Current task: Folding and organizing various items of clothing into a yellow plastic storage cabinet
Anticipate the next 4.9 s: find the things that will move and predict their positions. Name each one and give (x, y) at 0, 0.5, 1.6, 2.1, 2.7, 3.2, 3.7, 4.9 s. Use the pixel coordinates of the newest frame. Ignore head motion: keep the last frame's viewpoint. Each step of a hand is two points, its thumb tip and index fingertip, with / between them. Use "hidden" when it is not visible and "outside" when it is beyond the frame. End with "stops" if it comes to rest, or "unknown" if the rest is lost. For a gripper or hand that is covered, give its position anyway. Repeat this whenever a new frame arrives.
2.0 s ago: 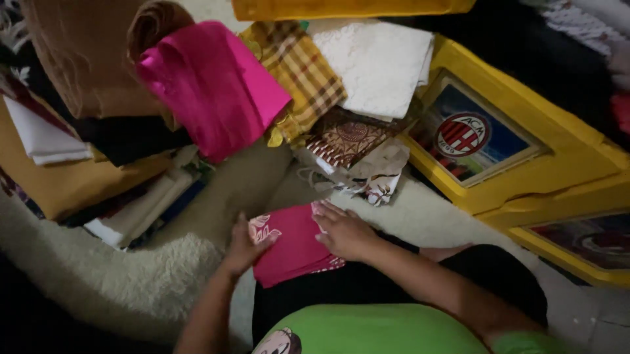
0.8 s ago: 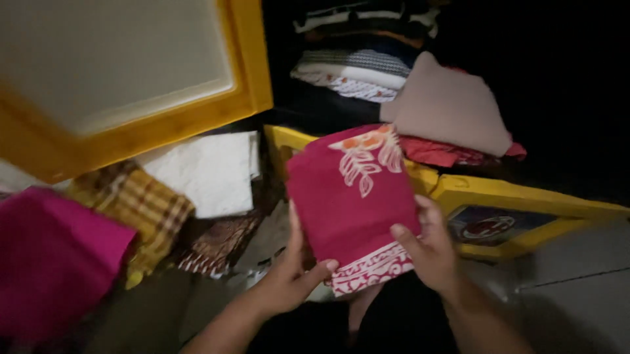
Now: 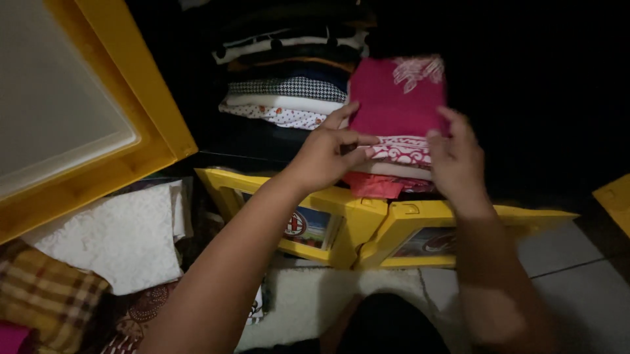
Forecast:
maroon floral cloth: (397, 106) (364, 114) hidden hidden hidden hidden (272, 225) (272, 225)
bright pink cloth: (12, 339) (12, 339) (12, 339) (12, 339) outside outside outside outside
left hand: (369, 155)/(377, 137) (348, 192)/(354, 141) outside outside outside outside outside outside
right hand: (434, 131)/(441, 110) (408, 135)/(407, 122) (135, 353)/(126, 333) outside outside outside outside outside

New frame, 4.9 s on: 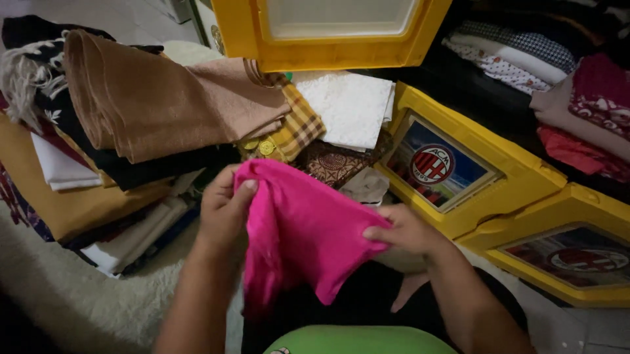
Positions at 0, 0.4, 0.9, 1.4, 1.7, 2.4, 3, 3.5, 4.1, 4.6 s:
bright pink cloth: (303, 231) (333, 219) (325, 237) (325, 240) (325, 243) (336, 241) (329, 185) (426, 194) (468, 178) (454, 192)
left hand: (256, 183)/(260, 172) (339, 248)/(337, 218) (341, 233)/(332, 206) (341, 233)/(336, 213) (338, 234)/(333, 217) (341, 216)/(337, 209) (294, 162)/(287, 159) (324, 194)/(329, 186) (350, 197)/(356, 186) (336, 186)/(347, 173)
right hand: (366, 233)/(360, 227) (372, 202)/(367, 191) (357, 239)/(349, 184) (348, 243)/(350, 183) (345, 235)/(350, 184) (368, 208)/(359, 180) (429, 170)/(415, 143) (466, 149)/(487, 96) (561, 119)/(515, 100) (494, 157)/(464, 159)

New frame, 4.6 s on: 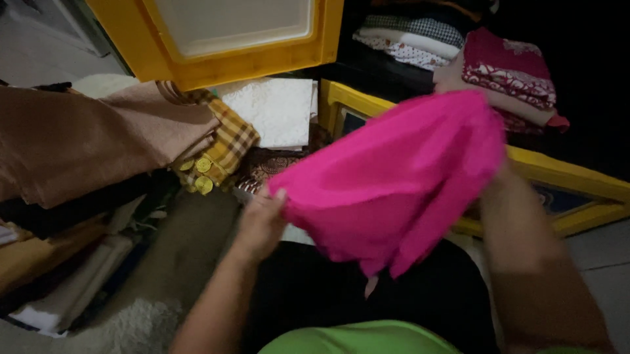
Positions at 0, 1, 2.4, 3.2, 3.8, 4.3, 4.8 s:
bright pink cloth: (394, 179) (319, 218) (292, 189) (211, 230) (252, 308) (248, 310) (263, 302)
left hand: (285, 192)/(294, 179) (254, 195)/(230, 142) (159, 160)/(166, 147) (32, 246)/(40, 244) (155, 339)/(167, 333) (220, 285)/(217, 270) (261, 262)/(257, 261)
right hand: (420, 142)/(398, 148) (392, 192)/(402, 153) (406, 155)/(409, 152) (333, 192)/(326, 188) (338, 282)/(331, 281) (274, 295)/(270, 260) (306, 281)/(318, 278)

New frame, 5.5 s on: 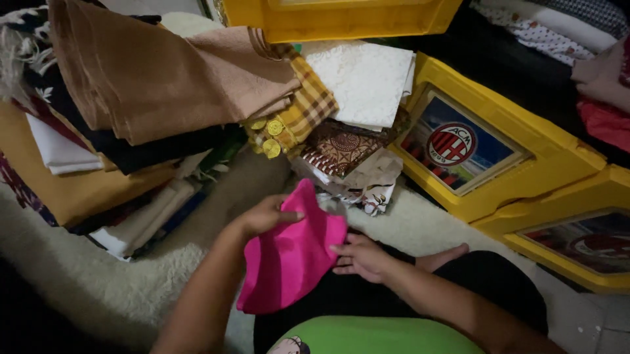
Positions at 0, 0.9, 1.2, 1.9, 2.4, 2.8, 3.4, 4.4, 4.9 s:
bright pink cloth: (292, 249) (303, 248) (301, 261) (304, 265) (299, 270) (297, 265) (295, 271) (297, 258) (301, 249)
left hand: (301, 220)/(305, 214) (262, 275)/(265, 273) (259, 306)/(256, 298) (268, 306)/(291, 280) (274, 271)/(282, 279) (268, 277)/(266, 276) (280, 264)/(267, 246) (293, 257)/(301, 238) (288, 273)/(298, 246)
right hand: (335, 244)/(329, 237) (343, 267)/(335, 248) (352, 283)/(337, 269) (354, 274)/(320, 263) (332, 261)/(329, 256) (322, 240)/(331, 228) (306, 258)/(319, 226) (321, 286)/(305, 274) (331, 274)/(322, 258)

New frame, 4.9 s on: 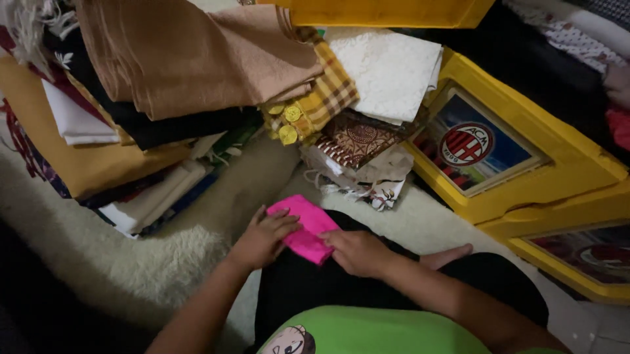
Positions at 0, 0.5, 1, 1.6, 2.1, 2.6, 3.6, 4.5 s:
bright pink cloth: (305, 228) (358, 222) (522, 185) outside outside outside hidden hidden
left hand: (291, 251)/(302, 225) (333, 207)/(345, 188) (437, 213)/(417, 160) outside outside outside (423, 202)/(451, 165) (129, 193)/(111, 166)
right hand: (334, 254)/(326, 238) (358, 224)/(351, 206) (483, 207)/(498, 159) outside outside outside (480, 132)/(489, 114) (229, 157)/(201, 134)

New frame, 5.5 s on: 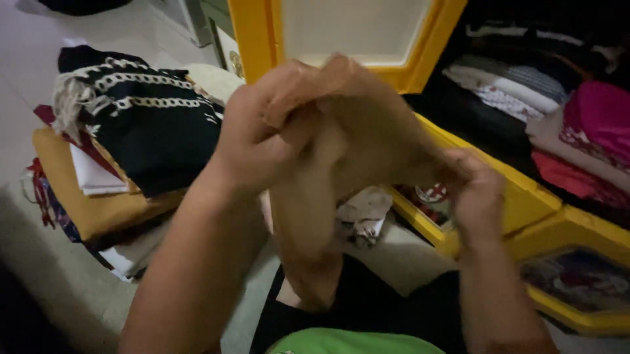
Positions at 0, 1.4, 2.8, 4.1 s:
tan scarf: (330, 157) (379, 232) (372, 251) (418, 301)
left hand: (313, 119)/(334, 98) (394, 215)/(409, 168) unknown
right hand: (463, 156)/(447, 157) (406, 196)/(409, 179) outside (514, 302)/(505, 291)

